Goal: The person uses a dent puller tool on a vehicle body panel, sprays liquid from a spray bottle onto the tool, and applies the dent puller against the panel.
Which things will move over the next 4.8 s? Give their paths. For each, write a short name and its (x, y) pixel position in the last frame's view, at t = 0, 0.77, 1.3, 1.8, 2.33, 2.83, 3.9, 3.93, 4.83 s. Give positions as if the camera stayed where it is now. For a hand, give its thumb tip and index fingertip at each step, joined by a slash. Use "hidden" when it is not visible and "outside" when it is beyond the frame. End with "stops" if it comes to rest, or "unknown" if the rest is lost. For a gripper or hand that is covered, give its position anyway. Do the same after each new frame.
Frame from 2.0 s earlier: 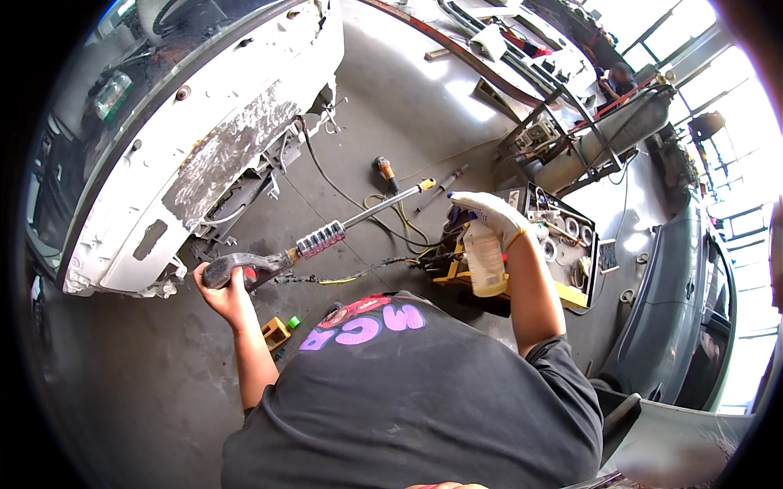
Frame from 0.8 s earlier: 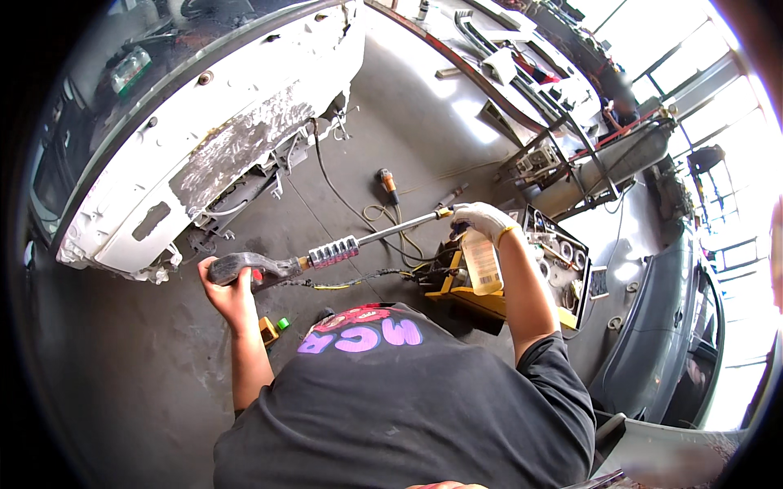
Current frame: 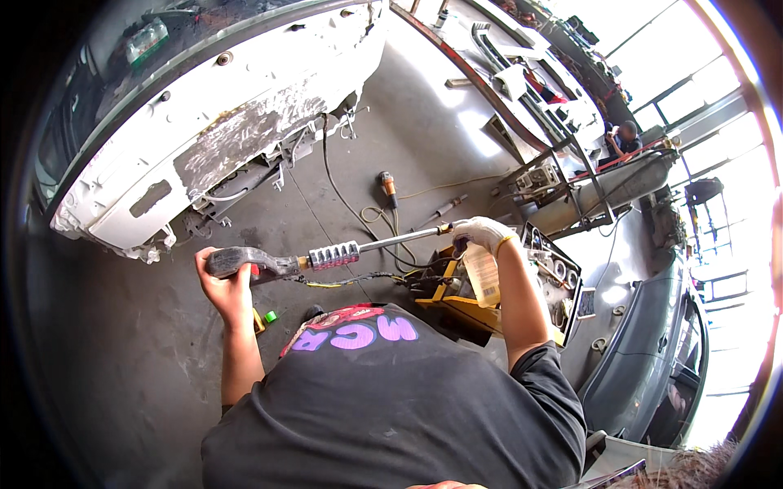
slide hammer dent puller with black grip and brass tip: (332, 256) (333, 252) (336, 251) (338, 251) (338, 253) (334, 248) (331, 249) (331, 249) (296, 278)
translucent spray bottle with blue nozzle: (481, 271) (482, 272) (481, 273) (483, 277) (483, 278) (476, 283) (458, 278) (456, 277) (403, 242)
left hand: (244, 261)/(219, 249) (247, 257)/(218, 246) (246, 256)/(219, 245) (246, 255)/(220, 244) (247, 254)/(219, 242) (244, 252)/(219, 239) (249, 249)/(223, 237) (251, 250)/(224, 238) (259, 271)/(237, 266)
right hand: (462, 239)/(456, 239) (466, 239)/(460, 239) (462, 240)/(457, 238) (462, 243)/(459, 244) (461, 241)/(461, 244) (471, 251)/(468, 232) (446, 241)/(441, 240) (442, 238)/(438, 237) (392, 201)/(394, 203)

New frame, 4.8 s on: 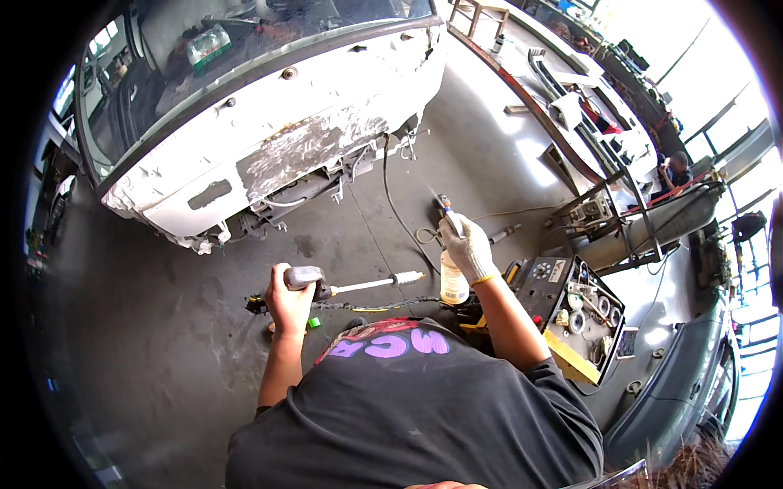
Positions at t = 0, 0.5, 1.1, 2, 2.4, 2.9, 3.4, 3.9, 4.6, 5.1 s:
slide hammer dent puller with black grip and brass tip: (346, 289) (351, 297) (348, 296) (345, 303) (351, 300) (358, 300) (361, 301) (363, 301) (377, 279) (389, 272)
translucent spray bottle with blue nozzle: (453, 265) (449, 270) (440, 272) (422, 297) (439, 294) (451, 298) (452, 300) (453, 298) (482, 353) (486, 352)
left hand: (311, 278)/(290, 270) (320, 285)/(302, 273) (319, 286)/(300, 277) (322, 290)/(304, 281) (327, 287)/(308, 278) (334, 284)/(317, 273) (335, 286)/(319, 274) (337, 283)/(321, 273) (336, 263)/(317, 249) (343, 251)/(324, 235)
right hand: (445, 225)/(447, 227) (442, 226)/(444, 230) (433, 236)/(435, 238) (404, 270)/(405, 269) (434, 257)/(435, 261) (451, 258)/(451, 260) (450, 260)/(449, 264) (454, 260)/(454, 261) (471, 319)/(471, 323) (488, 322)/(489, 318)

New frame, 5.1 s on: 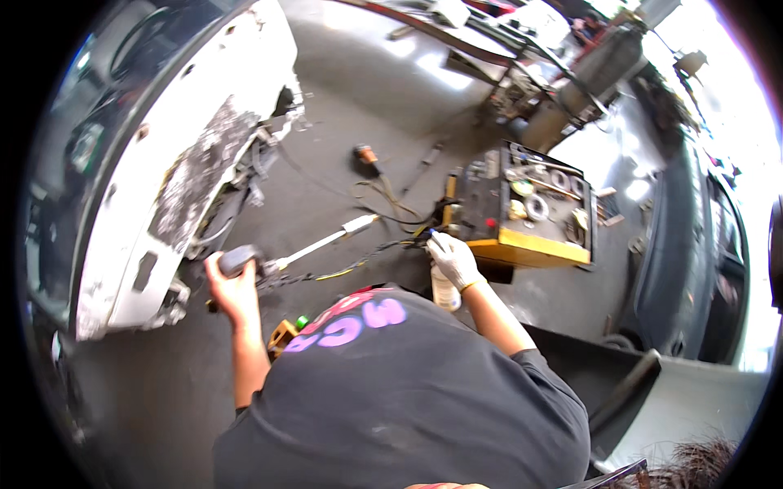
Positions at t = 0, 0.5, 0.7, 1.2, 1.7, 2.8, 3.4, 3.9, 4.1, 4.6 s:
slide hammer dent puller with black grip and brass tip: (300, 253) (313, 271) (320, 270) (319, 261) (283, 257) (261, 223) (229, 265) (246, 268) (243, 280) (238, 279)
translucent spray bottle with blue nozzle: (444, 280) (546, 243) (541, 236) (546, 235) (546, 235) hidden hidden hidden hidden hidden
left hand: (249, 258)/(224, 255) (266, 265)/(244, 253) (274, 264)/(251, 252) (265, 255)/(245, 241) (202, 279)/(182, 277) (288, 299)/(298, 300) (271, 321)/(279, 319) (301, 316)/(310, 311) (313, 311)/(322, 305) (309, 315)/(318, 311)
right hand: (432, 248)/(432, 244) (564, 231)/(575, 228) (555, 221)/(571, 221) (509, 276)/(518, 278) (411, 173)/(396, 187) (189, 260)/(200, 270) (190, 289)/(196, 296) (221, 273)/(228, 281) (215, 271)/(225, 284) (212, 277)/(221, 292)

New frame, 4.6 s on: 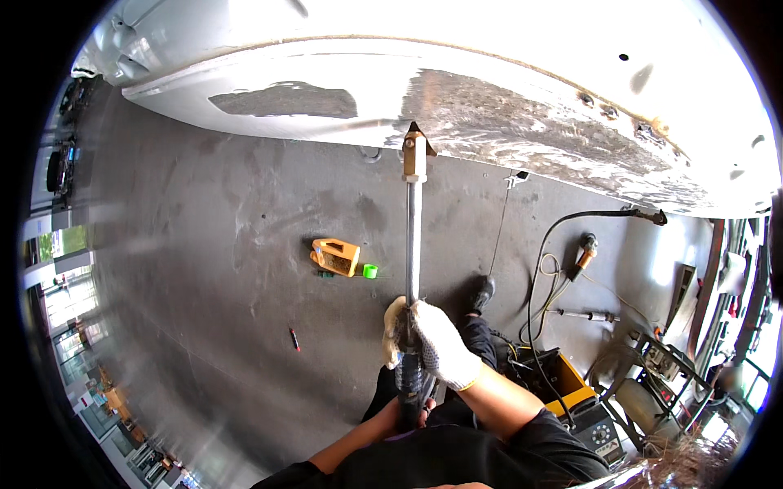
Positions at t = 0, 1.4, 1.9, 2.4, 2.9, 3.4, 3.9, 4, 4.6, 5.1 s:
left hand: (418, 396)/(429, 403) (410, 415)/(422, 409) (403, 399)/(413, 405) (401, 405)/(413, 410) (394, 400)/(404, 406) unknown
right hand: (412, 309)/(392, 330) (383, 340)/(373, 336) (378, 332)/(372, 327) (375, 331)/(367, 326) (374, 323)/(369, 327) (397, 320)/(374, 334) (399, 322)/(378, 332) (396, 322)/(375, 332) (403, 317)/(379, 336) (402, 317)/(378, 335)

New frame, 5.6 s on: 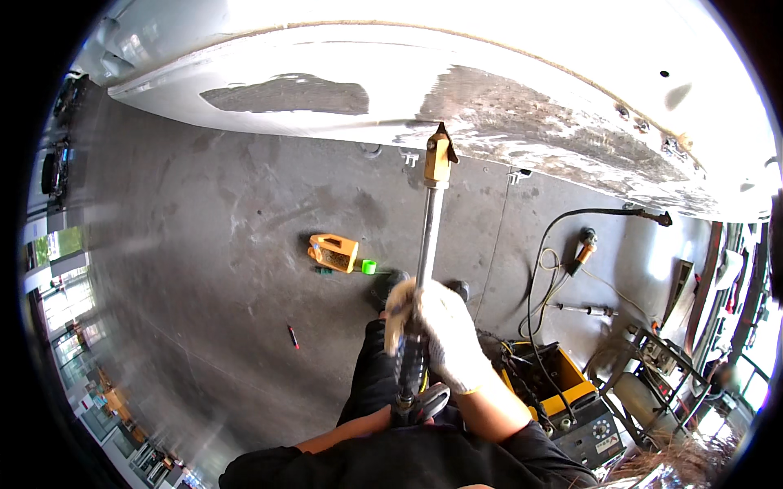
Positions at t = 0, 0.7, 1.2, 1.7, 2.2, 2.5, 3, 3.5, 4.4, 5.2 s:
right hand: (423, 292)/(393, 308) (419, 324)/(402, 335) (426, 319)/(399, 334) (415, 319)/(402, 320) (418, 323)/(399, 333) (435, 313)/(410, 337) (430, 315)/(407, 332) (430, 305)/(414, 304) (425, 310)/(413, 335) (409, 316)/(407, 316)

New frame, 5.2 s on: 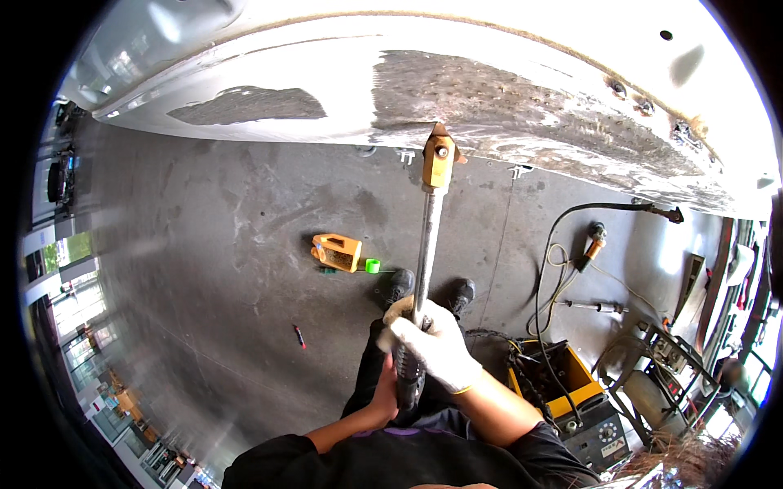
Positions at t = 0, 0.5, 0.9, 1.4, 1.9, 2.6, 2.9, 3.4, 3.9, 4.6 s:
slide hammer dent puller with black grip and brass tip: (423, 271) (420, 276) (419, 276) (429, 274) (427, 273) (432, 275) (433, 274) (431, 273) (447, 295) (437, 276)
left hand: (394, 366)/(399, 348) (383, 364)/(386, 349) (412, 375)/(421, 375) (406, 368)/(415, 359) (397, 371)/(410, 369) (410, 367)/(415, 351) (408, 368)/(413, 349) (405, 361)/(419, 353) (412, 374)/(409, 358) (407, 363)/(420, 357)
right hand: (391, 323)/(391, 323) (399, 313)/(392, 325) (415, 319)/(396, 337) (423, 315)/(403, 333) (411, 300)/(400, 311) (429, 317)/(407, 324) (430, 315)/(408, 324) (433, 277)/(414, 291) (436, 327)/(418, 334) (432, 312)/(415, 323)

